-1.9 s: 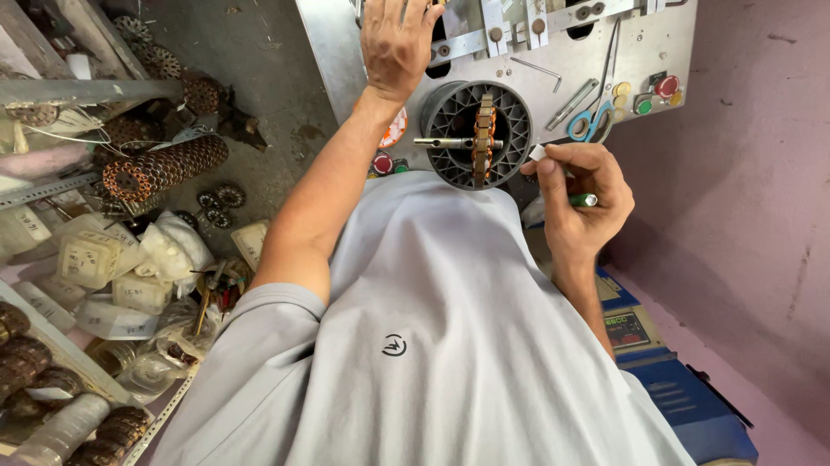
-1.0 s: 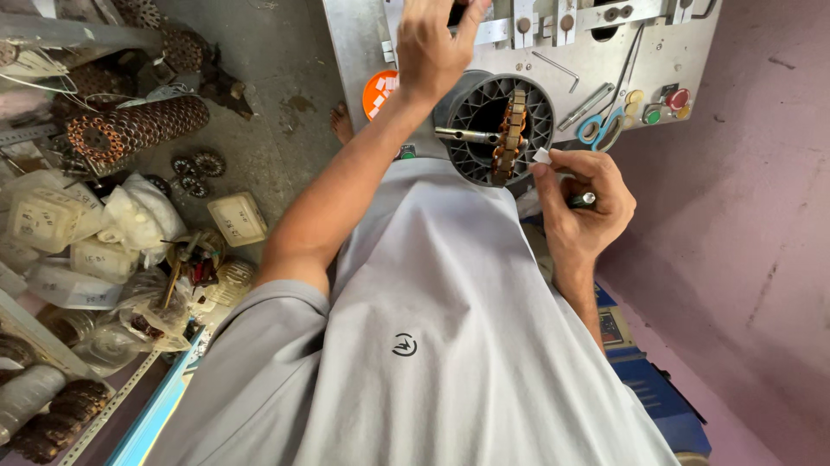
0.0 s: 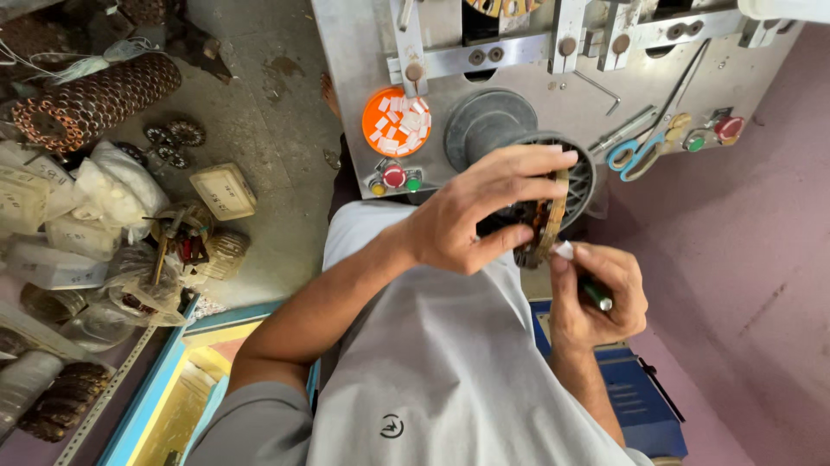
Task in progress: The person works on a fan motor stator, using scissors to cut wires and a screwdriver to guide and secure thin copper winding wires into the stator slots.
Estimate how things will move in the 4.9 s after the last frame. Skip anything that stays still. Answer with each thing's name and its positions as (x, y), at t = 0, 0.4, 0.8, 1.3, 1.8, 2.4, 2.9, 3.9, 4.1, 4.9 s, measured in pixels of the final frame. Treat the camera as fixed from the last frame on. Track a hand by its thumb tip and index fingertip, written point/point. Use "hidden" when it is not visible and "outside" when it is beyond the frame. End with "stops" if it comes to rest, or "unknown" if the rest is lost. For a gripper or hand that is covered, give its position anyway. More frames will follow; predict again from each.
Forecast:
green-handled screwdriver: (594, 293) (603, 262) (600, 239) (597, 258) (595, 290) (582, 278) (611, 261) (641, 275) (636, 310) (600, 296)
copper-wound stator with shaft: (550, 215) (570, 196) (550, 187) (552, 206) (547, 227) (547, 246) (537, 265) (552, 268) (559, 268) (564, 287)
small white insulation paper: (564, 250) (573, 242) (567, 219) (565, 220) (568, 248) (557, 248) hidden hidden hidden hidden
left hand: (525, 232)/(562, 190) (542, 218)/(582, 173) (520, 214)/(572, 171) (527, 210)/(570, 187) (538, 223)/(536, 208) (542, 234)/(554, 216) (535, 256)/(564, 236) (544, 278)/(586, 232) (543, 277)/(587, 230) (547, 254)/(570, 245)
right hand: (561, 248)/(583, 252) (568, 246)/(592, 238) (563, 221)/(581, 215) (562, 224)/(578, 228) (565, 248)/(577, 257) (565, 251)/(565, 254) (551, 250)/(562, 250) (643, 274)/(685, 271) (602, 286)/(670, 321) (572, 277)/(606, 317)

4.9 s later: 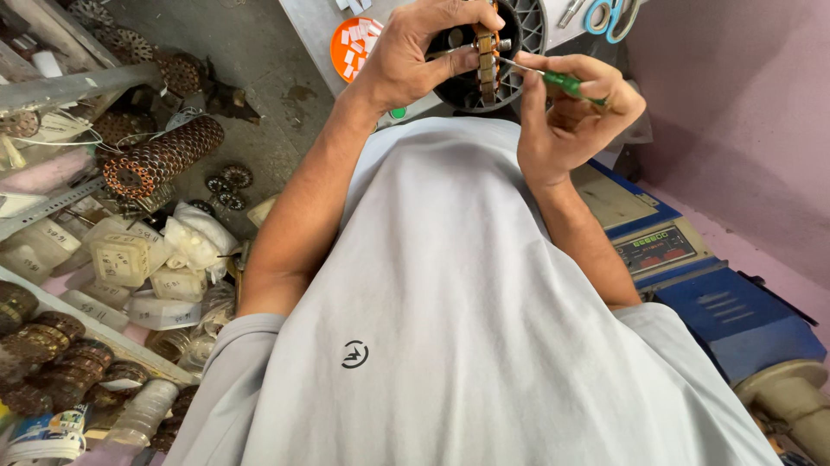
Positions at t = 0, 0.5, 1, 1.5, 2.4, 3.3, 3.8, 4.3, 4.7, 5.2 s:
green-handled screwdriver: (559, 80) (557, 57) (567, 15) (560, 64) (637, 31) (568, 82) (532, 108) (552, 101) (537, 105) (548, 78)
copper-wound stator with shaft: (488, 54) (488, 55) (481, 61) (473, 58) (470, 48) (470, 48) (470, 48) (479, 65) (481, 63) (479, 72)
small white insulation paper: hidden hidden hidden hidden hidden (458, 87) (489, 95) (500, 67) (496, 63) (496, 74)
left hand: (487, 59)/(497, 26) (482, 51)/(497, 18) (480, 58)/(495, 22) (465, 56)/(463, 10) (362, 56)/(349, 43) (448, 95)/(445, 74) (474, 95)/(475, 89) (472, 76)/(496, 24) (479, 73)/(496, 36) (480, 79)/(493, 37)
right hand: (525, 77)/(571, 98) (531, 50)/(574, 44) (538, 29)/(575, 7) (544, 50)/(585, 63) (588, 22)/(657, 7) (455, 91)/(470, 73) (497, 88)/(501, 87) (508, 73)/(515, 66) (502, 71)/(504, 65) (500, 78)/(503, 60)

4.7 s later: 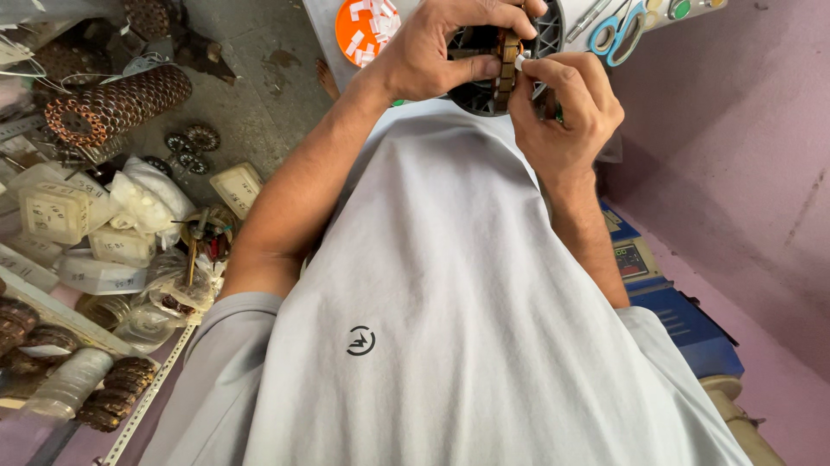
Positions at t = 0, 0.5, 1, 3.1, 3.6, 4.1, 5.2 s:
green-handled screwdriver: (555, 109) (567, 85) (579, 62) hidden hidden hidden (612, 127)
right hand: (525, 70)/(530, 64) (520, 77)/(527, 59) (522, 70)/(534, 59) outside outside outside (601, 112)/(625, 77)

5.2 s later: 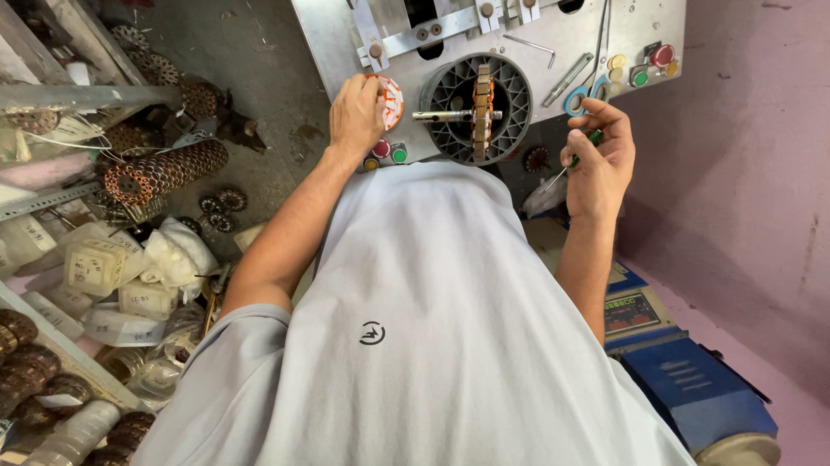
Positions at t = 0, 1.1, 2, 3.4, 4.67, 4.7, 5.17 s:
green-handled screwdriver: (582, 146) (585, 112) (539, 147) (532, 121) (554, 156) (553, 158) (539, 163)
copper-wound stator with shaft: (482, 114) (482, 114) (493, 108) (494, 112) (495, 92) stops
small white insulation paper: hidden hidden hidden hidden (504, 131) (504, 130) (504, 148)
left hand: (381, 104)/(380, 93) (421, 97)/(421, 62) (479, 119)/(504, 65) (488, 111)/(504, 80) (498, 135)/(496, 123) (498, 134)/(495, 125) (489, 146)/(497, 137)
right hand: (572, 134)/(588, 105) (581, 95)/(596, 94) (517, 136)/(554, 147) (514, 107)/(531, 109) (509, 130)/(513, 127) (508, 133)/(511, 129) (512, 145)/(517, 146)

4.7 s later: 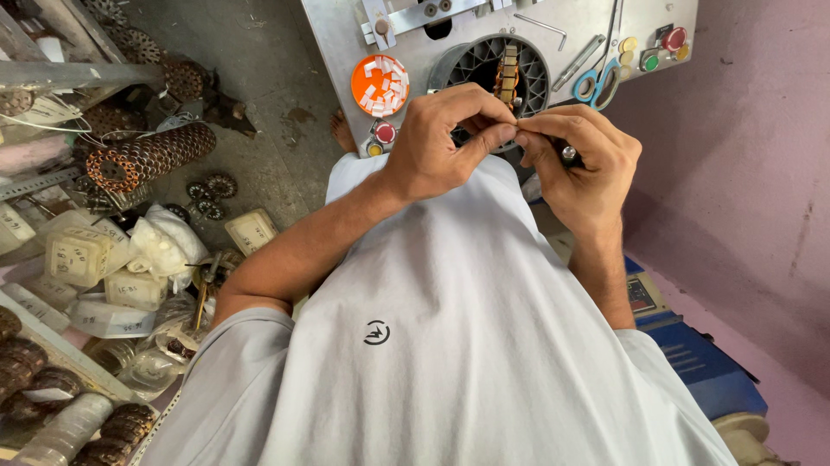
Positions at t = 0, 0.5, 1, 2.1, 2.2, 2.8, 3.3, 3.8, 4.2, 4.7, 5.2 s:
green-handled screwdriver: (569, 154) (553, 159) (559, 146) (568, 121) (573, 119) (571, 111) (592, 112) (604, 129) (573, 154) (560, 148) (577, 133)
copper-wound stator with shaft: (507, 85) (507, 85) (514, 101) (505, 110) (505, 111) (497, 120) (515, 99) (522, 93) (529, 100) (533, 105) (536, 105)
small white insulation paper: (517, 124) (516, 143) (532, 108) (517, 115) (518, 117) hidden hidden hidden hidden hidden hidden
left hand: (512, 129)/(509, 120) (499, 141)/(509, 131) (496, 103)/(502, 61) (503, 110)/(525, 80) (501, 115)/(525, 80) (512, 123)/(530, 86) (516, 135)/(532, 60) (515, 139)/(522, 63) (513, 111)/(522, 84) (513, 116)/(531, 85) (514, 109)/(542, 79)
right hand: (521, 127)/(525, 124) (524, 139)/(529, 140) (539, 113)/(544, 111) (524, 120)/(526, 110) (522, 121)/(530, 109) (519, 121)/(537, 111) (582, 110)/(608, 70) (568, 120)/(631, 114) (546, 137)/(591, 152) (542, 138)/(575, 159) (546, 116)/(586, 128)

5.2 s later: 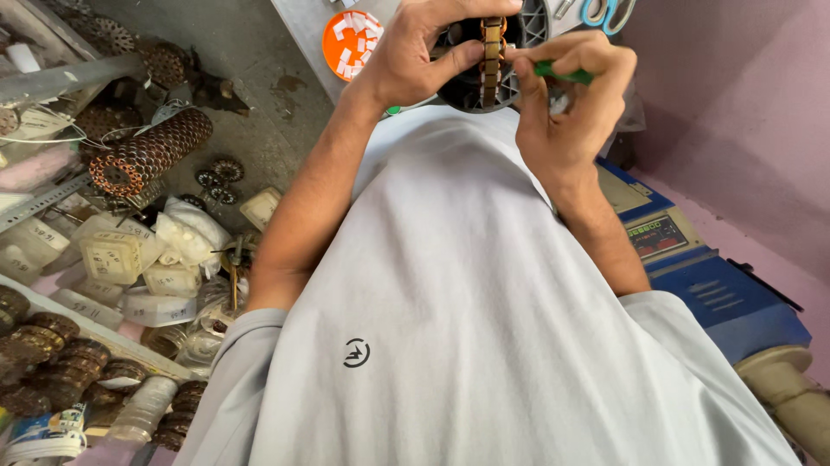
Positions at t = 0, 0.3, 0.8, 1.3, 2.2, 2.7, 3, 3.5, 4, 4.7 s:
green-handled screwdriver: (558, 71) (586, 50) (534, 75) (637, 32) (501, 98) (515, 101) (508, 102) (505, 116) (533, 106) (532, 117)
copper-wound stator with shaft: (492, 52) (485, 59) (489, 59) (469, 52) stops
small white insulation paper: hidden hidden hidden hidden (432, 77) (457, 82) (446, 84) (441, 98) (477, 91) (477, 106)
left hand: (485, 49)/(511, 8) (488, 53)/(509, 15) (489, 54)/(504, 9) (353, 58)/(341, 35) (409, 69)/(389, 36) (444, 88)/(444, 74) (432, 88)/(435, 74) (421, 99)/(421, 78) (388, 79)/(379, 56) (462, 102)/(460, 96)
right hand: (520, 55)/(567, 64) (542, 33)/(605, 38) (512, 58)/(546, 69) (602, 18)/(654, 10) (462, 94)/(468, 72) (462, 85)/(464, 67) (454, 101)/(470, 80) (451, 96)/(460, 87) (481, 89)/(491, 79) (485, 103)/(496, 93)

